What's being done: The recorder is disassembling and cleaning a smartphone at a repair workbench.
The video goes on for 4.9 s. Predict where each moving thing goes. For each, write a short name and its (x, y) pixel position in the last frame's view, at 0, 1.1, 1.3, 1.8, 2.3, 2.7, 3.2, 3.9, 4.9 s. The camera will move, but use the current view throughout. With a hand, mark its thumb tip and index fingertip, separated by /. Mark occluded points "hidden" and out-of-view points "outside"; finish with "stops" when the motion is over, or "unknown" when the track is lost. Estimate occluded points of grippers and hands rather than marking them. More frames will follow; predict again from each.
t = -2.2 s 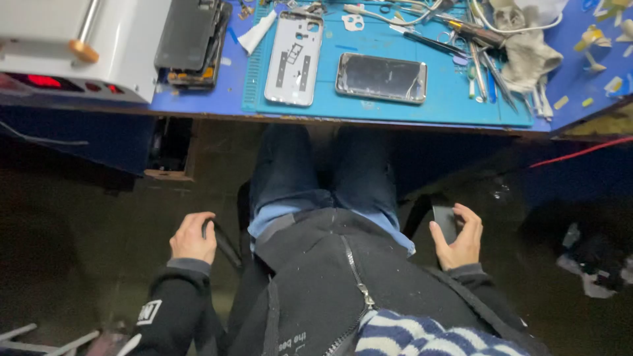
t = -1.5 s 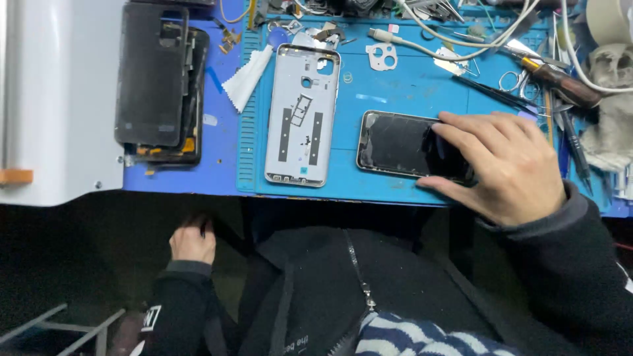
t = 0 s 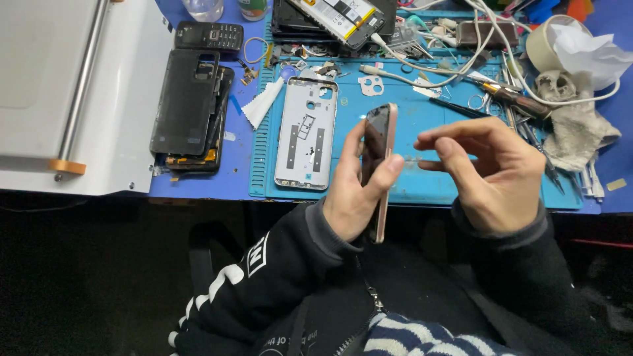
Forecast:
gold smartphone body: (382, 168) (416, 172) (424, 159) (311, 174) (335, 170) (352, 153) (358, 167) (347, 164) (356, 168)
gold back cover: hidden hidden hidden (435, 142) (418, 150) stops
Samsung battery: hidden hidden hidden (302, 205) (334, 197) (356, 177) (375, 176) (425, 154) (429, 158)
cracked phone screen panel: (374, 158) (414, 165) (421, 152) hidden hidden hidden hidden hidden hidden
small gold connector cover: hidden hidden hidden hidden (353, 153) (364, 135) (359, 137) (353, 139) (362, 145)
left hand: (393, 159)/(380, 121) (425, 203)/(369, 120) (425, 197)/(370, 123) (299, 188)/(301, 122) (310, 159)/(362, 127) (316, 124)/(370, 111) (329, 140)/(378, 149) (287, 142)/(351, 114) (291, 149)/(359, 115)
right hand: (443, 141)/(440, 133) (443, 146)/(452, 152) (442, 140)/(450, 146) (454, 126)/(455, 101) (434, 135)/(433, 107) (407, 189)/(405, 172) (402, 187)/(409, 190) (459, 168)/(449, 157) (436, 179)/(440, 140)

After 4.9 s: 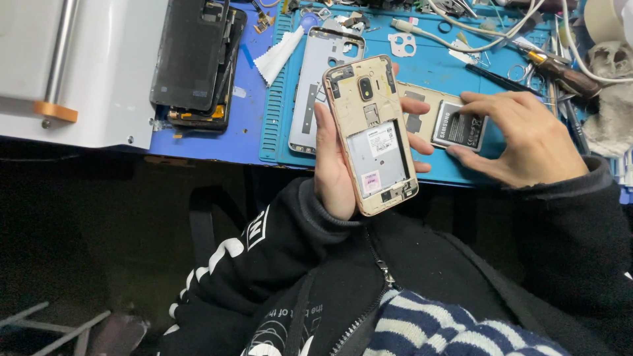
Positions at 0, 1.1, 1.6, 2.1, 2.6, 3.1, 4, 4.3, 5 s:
gold smartphone body: (370, 135) (390, 151) (397, 140) (396, 138) (404, 145) (411, 158) (413, 165) (401, 147) (393, 153)
Samsung battery: (461, 127) (486, 125) stops
black curved tweezers: (504, 81) (504, 81) (508, 89) (606, 107) (546, 144) (550, 117) (517, 172) (595, 142) (501, 137)
small gold connector cover: (389, 107) hidden (428, 121) (425, 116) (436, 121) (440, 130) (437, 131) (447, 116) (442, 118)
left hand: (309, 107)/(387, 73) (444, 181)/(443, 131) (453, 179)/(440, 113) (456, 174)/(436, 109) (461, 177)/(442, 110) (460, 180)/(449, 117) (462, 183)/(437, 114) (454, 182)/(435, 115) (450, 173)/(422, 109)
right hand: (459, 152)/(470, 109) (491, 159)/(484, 151) (516, 100)/(516, 82) (586, 110)/(614, 101) (509, 136)/(535, 139) (511, 113)/(541, 111) (487, 151)/(512, 162) (614, 121)/(600, 112) (453, 137)/(459, 119)

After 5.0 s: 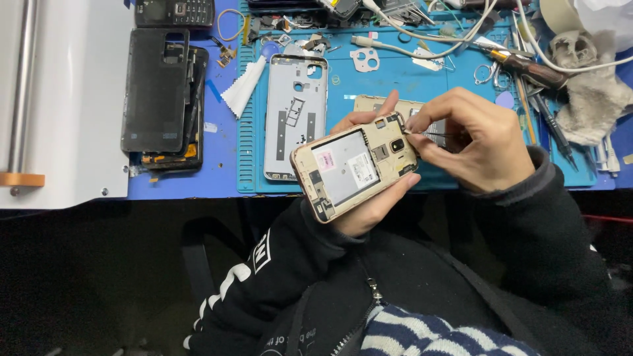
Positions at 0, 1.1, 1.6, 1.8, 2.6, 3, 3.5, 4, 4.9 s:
gold smartphone body: (355, 165) (357, 166) (370, 170) (369, 170) (363, 162) (363, 163) (428, 151) (385, 123) (402, 159)
black curved tweezers: (457, 136) (459, 134) (453, 136) (451, 137) (443, 139) (448, 135) (535, 171) (481, 157) (514, 89)
cracked phone screen panel: hidden hidden hidden hidden hidden hidden (428, 153) (385, 123) (402, 159)
small gold connector cover: (401, 122) (417, 125) hidden hidden hidden hidden hidden hidden hidden
left hand: (414, 178)/(376, 118) (411, 174)/(393, 127) (411, 186)/(402, 110) (407, 187)/(396, 110) (415, 184)/(390, 111) (417, 185)/(391, 128) (395, 115)/(405, 93) (333, 141)/(397, 87) (374, 122)/(438, 146)
right hand: (414, 140)/(417, 121) (436, 124)/(439, 110) (422, 140)/(412, 128) (412, 151)/(409, 137) (408, 148)/(406, 122) (416, 131)/(413, 119) (465, 182)/(461, 129) (458, 144)/(440, 129) (475, 89)/(514, 72)

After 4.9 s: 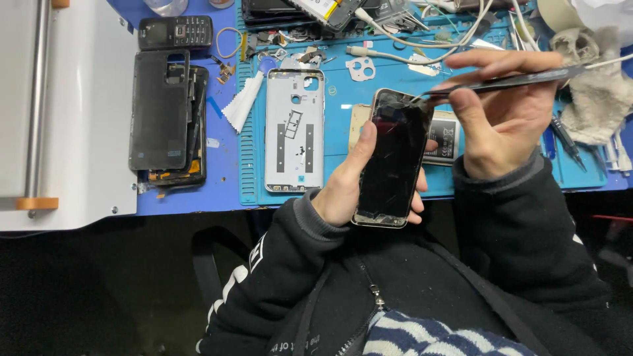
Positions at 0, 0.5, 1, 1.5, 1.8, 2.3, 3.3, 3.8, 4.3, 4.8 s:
gold smartphone body: (393, 158) (392, 160) (393, 165) (392, 164) (394, 165) (390, 161) (375, 151) (369, 146) (368, 145) (369, 129)
black curved tweezers: (500, 84) (486, 98) (494, 95) (495, 96) (498, 95) (507, 94) (482, 166) (480, 176) (465, 184) (454, 187)
cracked phone screen panel: (393, 158) (392, 160) (394, 166) (393, 164) (395, 165) (398, 161) (425, 134) (417, 129) (411, 131) (410, 129)
left hand: (361, 123)/(430, 144) (358, 119)/(432, 145) (353, 116)/(438, 159) (352, 113)/(438, 159) (356, 117)/(438, 158) (368, 125)/(433, 148) (384, 154)/(383, 109) (382, 147)/(372, 102) (377, 144)/(364, 122) (381, 145)/(363, 109)
right hand: (462, 86)/(499, 67) (442, 97)/(480, 87) (451, 96)/(490, 84) (454, 94)/(489, 85) (455, 98)/(491, 85) (466, 97)/(501, 84) (442, 165)/(463, 168) (436, 161)/(457, 165) (425, 164)/(446, 171) (422, 163)/(441, 169)

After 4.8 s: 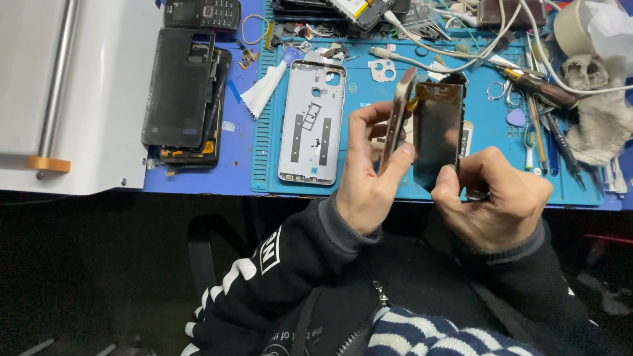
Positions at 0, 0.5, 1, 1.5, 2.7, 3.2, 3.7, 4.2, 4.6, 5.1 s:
gold smartphone body: (398, 129) (408, 131) (438, 158) (441, 163) (365, 172) (371, 177) (365, 184) (389, 167) (402, 159) (404, 156)
black curved tweezers: (477, 195) (472, 191) hidden hidden hidden hidden hidden (559, 91) (571, 72) (607, 89)
cracked phone screen panel: (438, 133) (450, 140) (510, 133) (516, 140) hidden (177, 73) (184, 84) stops
left hand: (410, 146)/(393, 109) (422, 155)/(399, 108) (437, 187)/(423, 130) (427, 197)/(433, 141) (371, 166)/(388, 126) (378, 175)/(395, 149) (372, 176)/(390, 144) (370, 132)/(417, 123) (397, 133)/(432, 116) (363, 114)/(434, 111)
right hand: (445, 168)/(465, 176) (434, 172)/(459, 141) (476, 138)/(456, 115) (467, 129)/(462, 115) unknown

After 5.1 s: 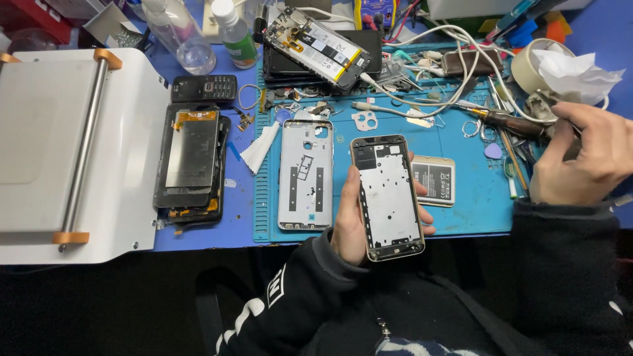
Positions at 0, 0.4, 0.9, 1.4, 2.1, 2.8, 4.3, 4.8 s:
gold smartphone body: (388, 198) (389, 195) (394, 193) (386, 191) (381, 185) (288, 208) (353, 205) (399, 186)
gold back cover: (419, 180) (419, 180) (419, 180) (419, 180) (419, 180) (403, 172) (403, 152) (403, 152)
Samsung battery: (432, 182) (432, 182) (432, 182) (432, 182) (432, 182) (430, 177) (426, 152) (426, 152)
black curved tweezers: (564, 124) (553, 132) (557, 116) (555, 142) (532, 144) (499, 148) stops
small gold connector cover: hidden hidden hidden hidden hidden (393, 166) (393, 148) (393, 148)
left hand: (347, 166)/(410, 156) (349, 165)/(413, 164) (352, 164)/(420, 179) (343, 168)/(405, 161) (335, 168)/(392, 154) (234, 207)/(293, 160) (304, 191)/(384, 187) (323, 207)/(315, 163)
right hand: (566, 144)/(555, 131) (558, 145)/(542, 134) (564, 148)/(552, 134) (550, 139)/(548, 124) (451, 203)/(451, 156) (425, 198)/(422, 153) (450, 182)/(450, 176) (444, 196)/(437, 184)

